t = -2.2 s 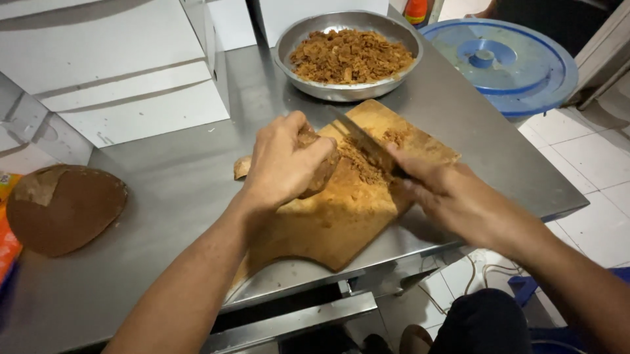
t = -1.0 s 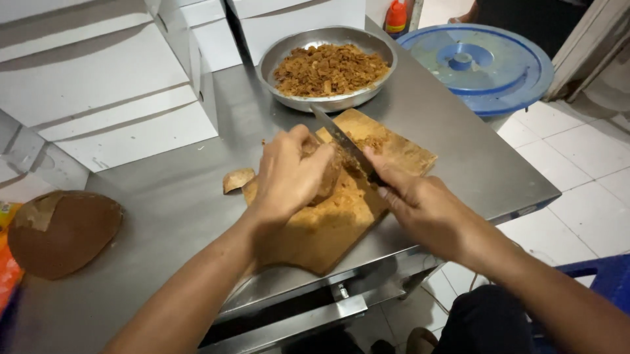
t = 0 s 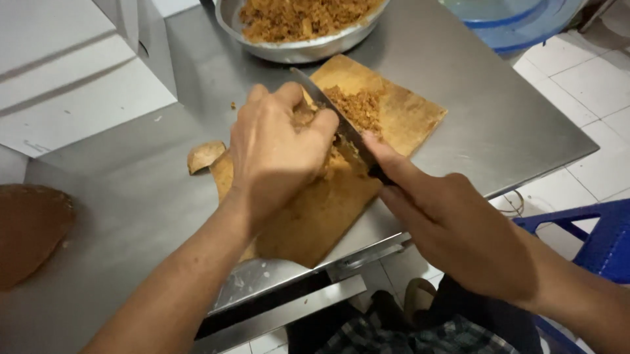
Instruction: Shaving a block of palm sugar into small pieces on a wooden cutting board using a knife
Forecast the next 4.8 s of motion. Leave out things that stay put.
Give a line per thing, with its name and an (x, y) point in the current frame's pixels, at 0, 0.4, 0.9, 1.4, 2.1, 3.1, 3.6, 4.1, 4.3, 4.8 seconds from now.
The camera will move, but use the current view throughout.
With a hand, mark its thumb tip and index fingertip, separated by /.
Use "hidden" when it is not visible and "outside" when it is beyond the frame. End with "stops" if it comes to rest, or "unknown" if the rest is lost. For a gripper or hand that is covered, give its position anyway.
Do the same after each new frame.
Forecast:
black-handled kitchen knife: (349, 135) (338, 150) (353, 138) (342, 151) (358, 131) (353, 127) (348, 128) (354, 127) (349, 132) (345, 135)
brown chunk of palm sugar: (307, 133) (305, 133) (304, 130) (307, 132) (281, 161) (282, 163) (284, 162) (287, 161) (287, 163) (285, 156)
left hand: (322, 113)/(309, 129) (322, 113)/(299, 136) (322, 114)/(308, 113) (324, 112)/(298, 125) (293, 116)/(274, 134) (295, 125)/(275, 139) (295, 129)/(286, 140) (293, 130)/(279, 142) (295, 128)/(293, 138) (296, 120)/(261, 137)
right hand: (386, 189)/(359, 130) (355, 186)/(336, 141) (389, 195)/(364, 131) (350, 175)/(338, 125) (395, 170)/(367, 123) (393, 168)/(364, 122) (393, 170)/(363, 122) (407, 167)/(371, 116) (402, 172)/(365, 125) (388, 175)/(356, 127)

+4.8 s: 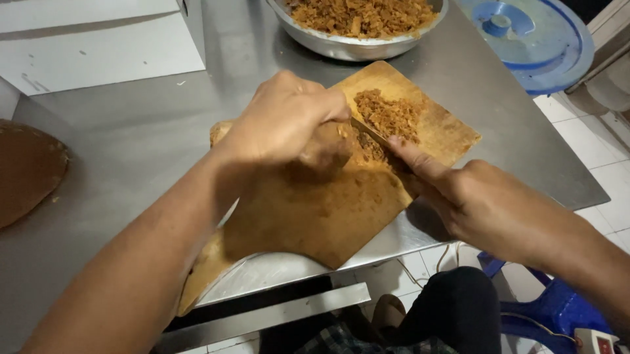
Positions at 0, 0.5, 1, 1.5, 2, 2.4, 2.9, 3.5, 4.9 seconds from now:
black-handled kitchen knife: (378, 141) (387, 143) (387, 138) (383, 140) (393, 119) (387, 128) (381, 135) (386, 130) (379, 134)
left hand: (342, 115)/(306, 124) (340, 115)/(347, 128) (338, 116)/(339, 130) (340, 115)/(341, 129) (338, 115)/(343, 127) (339, 114)/(345, 125) (339, 115)/(345, 125) (341, 116)/(339, 133) (338, 118)/(332, 136)
right hand: (416, 188)/(388, 136) (425, 184)/(401, 134) (419, 178)/(395, 131) (417, 178)/(392, 129) (426, 168)/(402, 121) (418, 173)/(396, 123) (407, 175)/(389, 131) (422, 177)/(398, 129) (411, 181)/(389, 132)

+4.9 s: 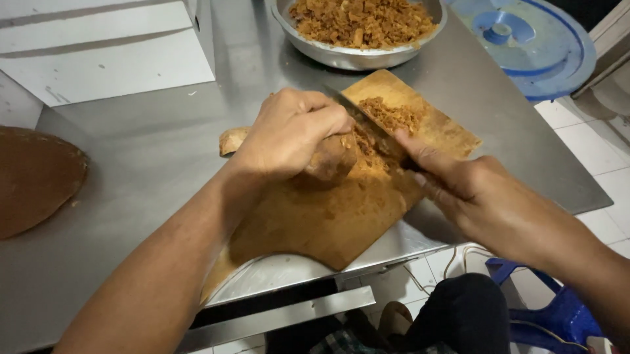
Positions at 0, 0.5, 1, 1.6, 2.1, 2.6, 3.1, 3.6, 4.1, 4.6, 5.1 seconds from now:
black-handled kitchen knife: (384, 139) (383, 146) (380, 146) (396, 129) (389, 136) (395, 136) (416, 114) (408, 127) (400, 124) (379, 168) (382, 150)
left hand: (344, 124)/(338, 141) (348, 123)/(348, 139) (348, 123)/(345, 139) (347, 123)/(346, 139) (344, 123)/(347, 134) (348, 122)/(323, 136) (343, 125)/(336, 141) (341, 125)/(339, 140) (340, 127)/(331, 143) (335, 117)/(340, 125) (336, 127)/(328, 140)
right hand: (416, 184)/(394, 137) (406, 189)/(387, 146) (407, 186)/(387, 141) (431, 174)/(406, 127) (419, 174)/(396, 133) (425, 170)/(402, 129) (449, 155)/(426, 114) (443, 165)/(418, 123) (436, 164)/(411, 127) (417, 205)/(388, 150) (420, 181)/(392, 140)

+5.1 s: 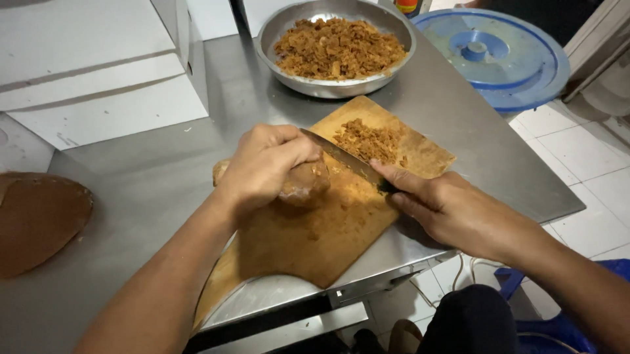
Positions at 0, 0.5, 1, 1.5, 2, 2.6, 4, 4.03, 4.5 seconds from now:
black-handled kitchen knife: (361, 169) (373, 75) (338, 65) (382, 42) (388, 71) (400, 84) (458, 133) stops
brown chunk of palm sugar: (302, 180) (304, 182) (302, 186) (301, 191) (303, 196) (303, 193) (287, 190) stops
left hand: (315, 152)/(309, 164) (315, 154)/(307, 164) (324, 157)/(326, 163) (322, 161)/(323, 163) (321, 162)/(324, 164) (317, 159)/(320, 163) (296, 158)/(307, 159) (297, 158)/(308, 159) (292, 161)/(305, 158)
right hand: (398, 196)/(371, 160) (401, 107)/(386, 102) (361, 86)/(353, 100) (408, 63)/(399, 57) (411, 81)/(417, 107) (424, 94)/(434, 120) (483, 138)/(500, 161) stops

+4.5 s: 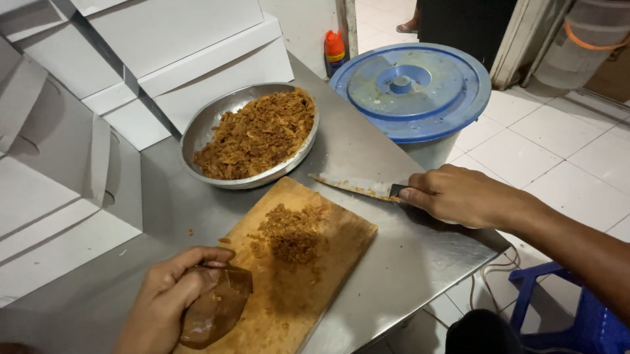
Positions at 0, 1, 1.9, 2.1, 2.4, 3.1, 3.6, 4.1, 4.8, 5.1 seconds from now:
black-handled kitchen knife: (378, 190) (384, 165) (392, 158) (388, 164) (389, 155) (390, 160) (375, 171) (377, 162) (375, 175) (391, 155)
right hand: (400, 193)/(426, 209) (407, 169)/(427, 183) (416, 165)/(432, 173) (412, 169)/(430, 181) (413, 164)/(427, 171) (414, 166)/(435, 177) (400, 176)/(417, 188) (406, 165)/(434, 189) (399, 180)/(422, 196) (417, 166)/(446, 189)

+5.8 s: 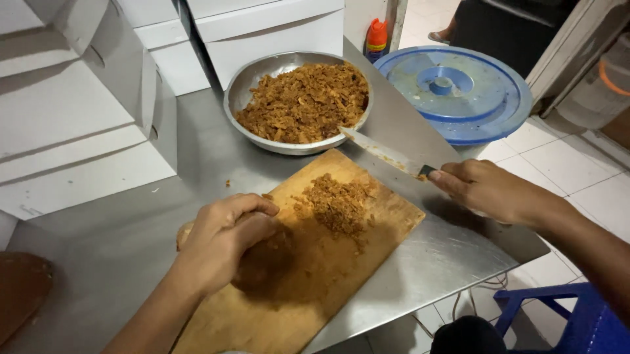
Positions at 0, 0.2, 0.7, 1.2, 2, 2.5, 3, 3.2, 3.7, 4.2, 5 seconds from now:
black-handled kitchen knife: (406, 163) (435, 164) (424, 201) (339, 230) (331, 236) (334, 242) (344, 246) (350, 260) (369, 233) (351, 235) (347, 231)
brown chunk of palm sugar: (260, 256) (260, 254) (260, 251) (271, 252) (291, 237) (296, 242) (301, 246) (303, 247) (291, 240) (287, 239) (286, 242)
left hand: (270, 217)/(278, 218) (274, 222)/(277, 223) (272, 225)/(280, 222) (280, 223)/(286, 210) (307, 206)/(276, 221) (312, 211)/(283, 222) (316, 217)/(291, 223) (313, 219)/(289, 229) (296, 212)/(269, 224) (292, 202)/(253, 223) (295, 207)/(258, 226)
right hand: (430, 174)/(457, 200) (463, 176)/(493, 203) (467, 233)/(485, 242) (378, 277)/(393, 289) (378, 305)/(374, 294) (378, 303)/(370, 293) (358, 284)/(371, 285) (363, 294)/(383, 316) (385, 262)/(407, 296) (372, 269)/(393, 298) (364, 258)/(388, 287)

